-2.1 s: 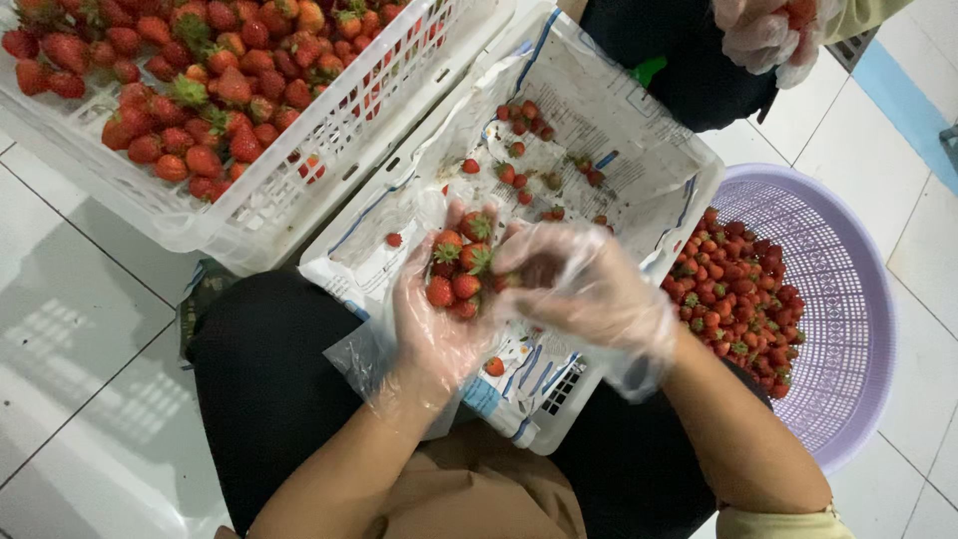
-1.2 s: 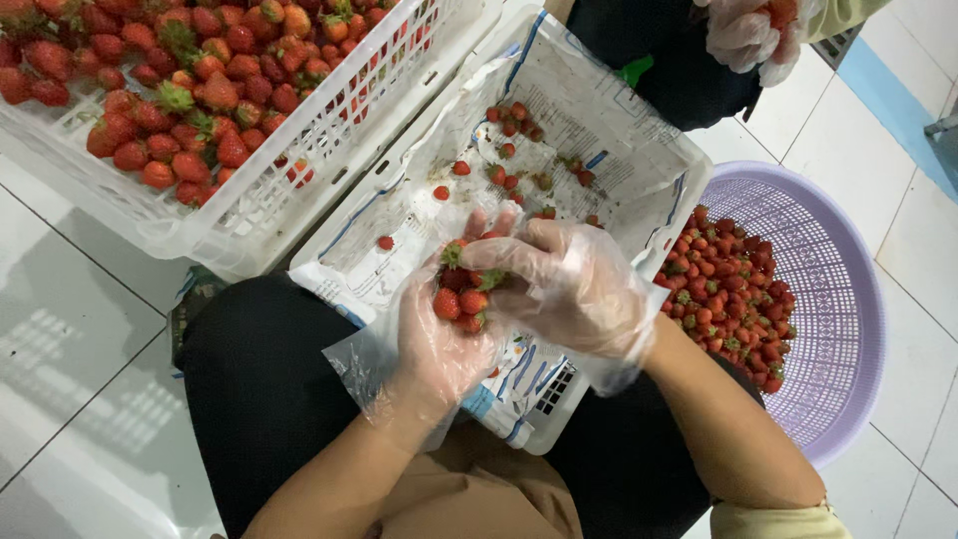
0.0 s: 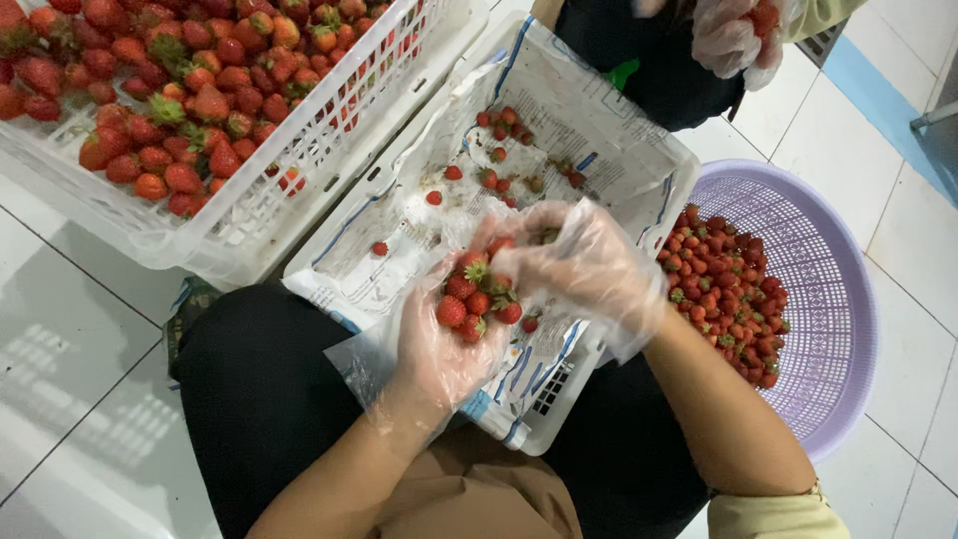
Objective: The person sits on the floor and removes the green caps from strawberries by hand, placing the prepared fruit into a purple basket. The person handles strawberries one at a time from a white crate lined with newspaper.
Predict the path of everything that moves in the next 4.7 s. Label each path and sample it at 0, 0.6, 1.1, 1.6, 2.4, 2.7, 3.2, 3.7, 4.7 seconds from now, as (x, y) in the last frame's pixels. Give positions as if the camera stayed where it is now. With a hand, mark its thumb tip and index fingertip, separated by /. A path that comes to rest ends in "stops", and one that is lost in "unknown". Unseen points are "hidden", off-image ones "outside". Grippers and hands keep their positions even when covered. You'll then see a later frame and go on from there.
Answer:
handful of strawberries: (476, 293) (448, 291) (449, 290) (450, 285) (447, 288) (445, 288) (455, 288) stops
handful of strawberries: (548, 238) (561, 232) (573, 226) (552, 245) (573, 226) (569, 230) (528, 272) (575, 246) (559, 257)
left hand: (451, 257)/(488, 224) (422, 250)/(451, 205) (424, 250)/(457, 204) (420, 246)/(449, 199) (428, 250)/(459, 204) (426, 247)/(459, 203) (438, 250)/(474, 203) (439, 250)/(477, 203) (443, 257)/(482, 217)
right hand: (505, 270)/(508, 258) (472, 254)/(483, 270) (582, 162)/(552, 225) (494, 275)/(511, 257) (612, 152)/(563, 199) (615, 163)/(554, 190) (488, 300)/(475, 261) (579, 207)/(540, 238) (555, 267)/(531, 243)

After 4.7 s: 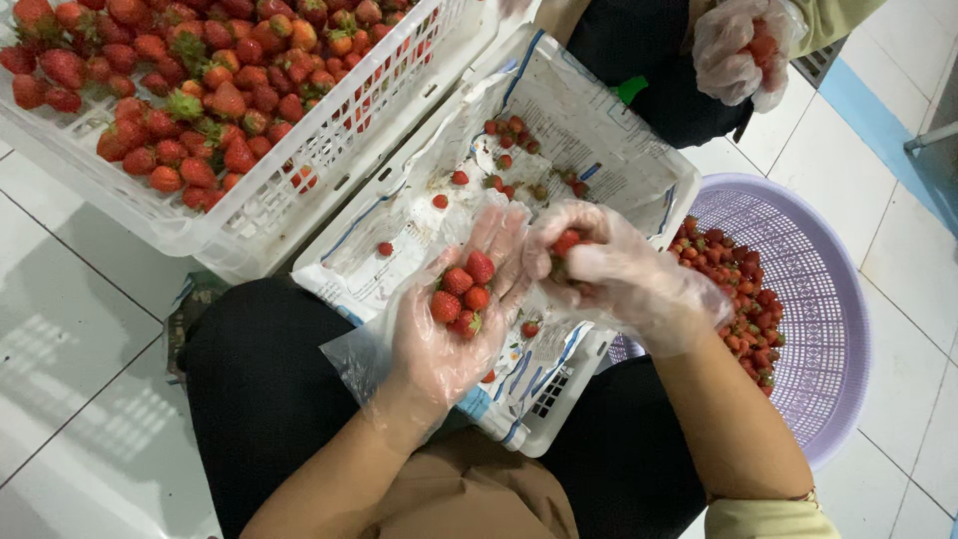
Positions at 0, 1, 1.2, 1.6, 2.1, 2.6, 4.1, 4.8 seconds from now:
handful of strawberries: (463, 293) (469, 303) (460, 305) (460, 301) (463, 301) (477, 307) (496, 294) (480, 299)
handful of strawberries: (569, 255) (535, 266) (568, 246) (593, 217) hidden hidden hidden hidden
left hand: (452, 254)/(491, 216) (457, 253)/(497, 237) (454, 258)/(503, 225) (459, 250)/(512, 215) (456, 247)/(508, 209) (470, 253)/(500, 242) (457, 246)/(515, 229) (428, 257)/(466, 230)
right hand: (565, 264)/(541, 241) (510, 301)/(503, 269) (548, 212)/(538, 240) (611, 162)/(571, 203) (716, 269)/(719, 272) (503, 316)/(507, 293) (490, 309)/(495, 274) (462, 333)/(449, 291)

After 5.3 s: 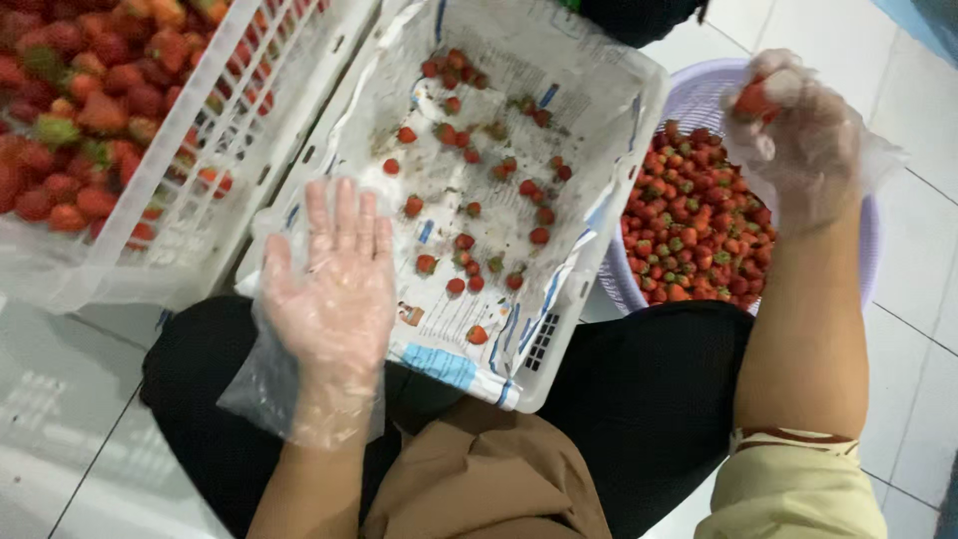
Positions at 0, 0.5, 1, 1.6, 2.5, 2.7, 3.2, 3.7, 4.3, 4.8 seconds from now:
handful of strawberries: (756, 100) (749, 101) (764, 129) hidden hidden hidden hidden hidden hidden hidden
handful of strawberries: hidden hidden hidden hidden hidden (388, 160) (384, 144) (451, 226) (485, 273) (409, 318)
left hand: (269, 232)/(319, 175) (274, 230)/(326, 181) (275, 229)/(325, 175) (258, 249)/(306, 196) (266, 251)/(317, 203) (267, 250)/(316, 201) (273, 251)/(321, 201) (381, 232)/(397, 201) (383, 301)/(388, 172) (320, 234)/(393, 172)
right hand: (765, 79)/(757, 101) (782, 79)/(769, 89) (760, 126)/(757, 115) (451, 131)/(431, 113) (380, 163)/(391, 151) (378, 180)/(389, 165) (380, 173)/(362, 162) (442, 223)/(437, 184) (450, 312)/(430, 293) (408, 358)/(392, 308)

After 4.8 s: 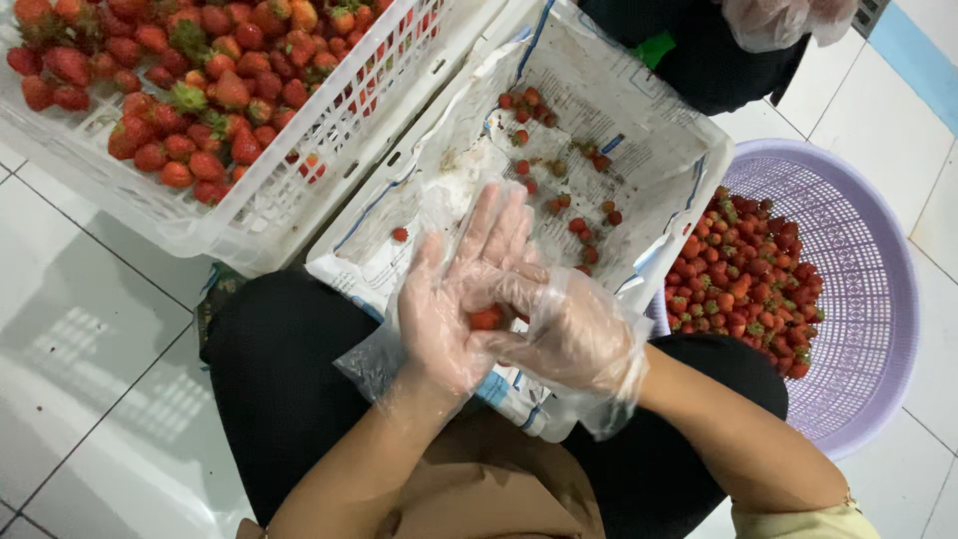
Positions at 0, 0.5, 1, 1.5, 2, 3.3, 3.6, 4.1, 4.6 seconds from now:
handful of strawberries: (488, 317) (694, 237) hidden hidden hidden hidden hidden hidden hidden
handful of strawberries: hidden hidden hidden hidden hidden (487, 302) (477, 302) (490, 265) (516, 247)
left hand: (426, 230)/(495, 186) (369, 224)/(426, 171) (360, 218)/(406, 166) (339, 225)/(385, 171) (332, 223)/(377, 167) (469, 248)/(515, 220) (475, 231)/(524, 205) (472, 241)/(509, 194) (467, 232)/(500, 215)
right hand: (480, 354)/(475, 306) (725, 187)/(671, 204) (729, 253)/(752, 234) (532, 296)/(512, 294) (508, 345)/(488, 314) (523, 302)/(506, 268) (521, 307)/(504, 288) (520, 284)/(509, 256) (524, 200)/(493, 241)

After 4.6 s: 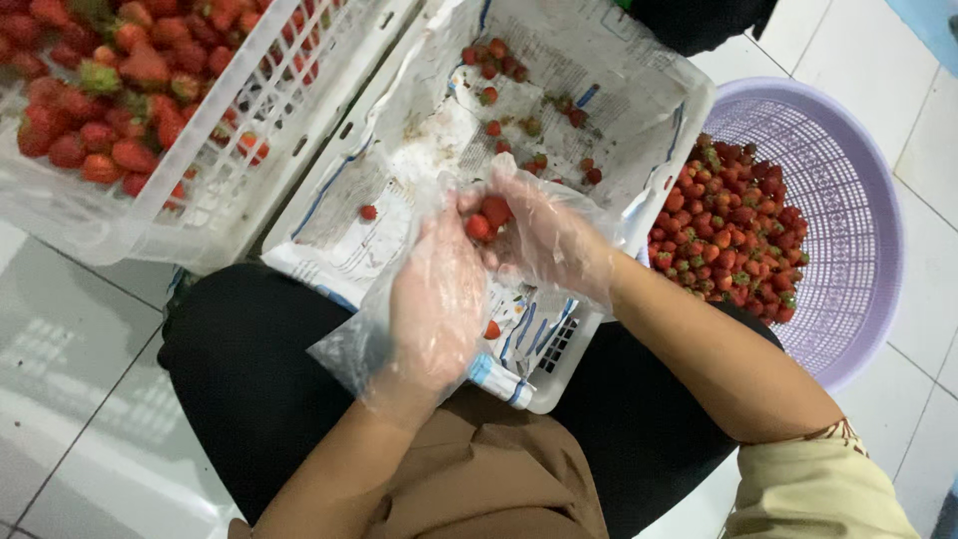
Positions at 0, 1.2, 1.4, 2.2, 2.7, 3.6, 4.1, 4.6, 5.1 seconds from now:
handful of strawberries: hidden hidden hidden hidden hidden (480, 247) (439, 266) (449, 252) (449, 247)
left hand: (432, 206)/(469, 186) (331, 204)/(372, 146) (329, 201)/(371, 142) (335, 201)/(377, 142) (339, 203)/(377, 147) (366, 211)/(393, 178) (421, 218)/(455, 196) (406, 212)/(442, 175) (408, 211)/(461, 161)
right hand: (492, 167)/(463, 214) (571, 238)/(572, 221) (555, 217)/(558, 209) (551, 238)/(541, 209) (529, 273)/(529, 263) (500, 278)/(480, 259) (444, 304)/(427, 241) (500, 273)/(502, 237) (530, 236)/(508, 211)

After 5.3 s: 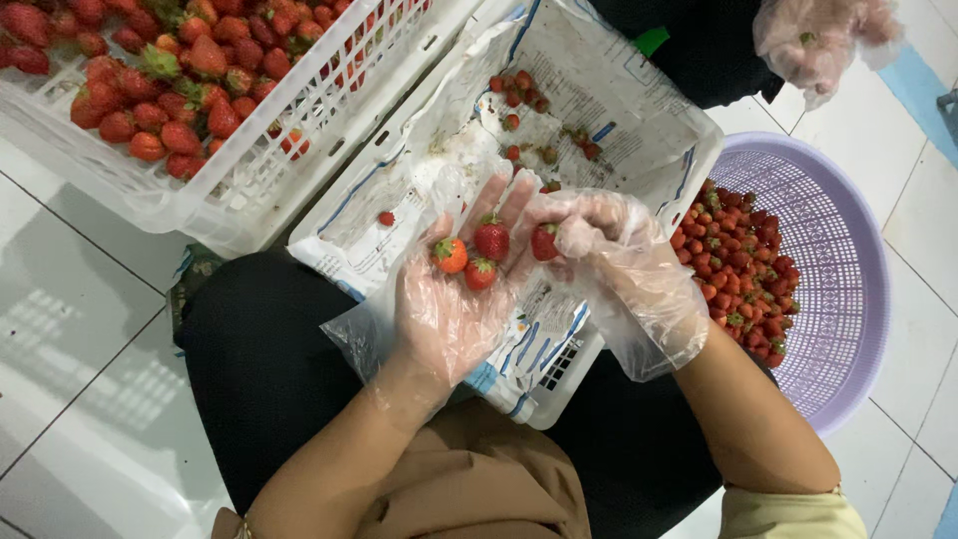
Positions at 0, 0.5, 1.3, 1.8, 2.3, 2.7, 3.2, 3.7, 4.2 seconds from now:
handful of strawberries: (479, 252) (484, 255) (494, 265) (489, 263) (483, 270) (507, 252) (495, 250) hidden hidden
left hand: (444, 212)/(502, 174) (448, 219)/(506, 179) (469, 228)/(524, 195) (453, 225)/(522, 195) (458, 224)/(524, 194) (453, 219)/(516, 189) (464, 239)/(480, 211) (335, 198)/(366, 149) (304, 191)/(331, 146)
right hand: (559, 238)/(537, 219) (533, 286)/(527, 243) (524, 271)/(524, 244) (563, 233)/(539, 209) (528, 267)/(522, 237) (514, 280)/(504, 243) (464, 280)/(463, 256) (722, 271)/(711, 240) (490, 220)/(477, 200)

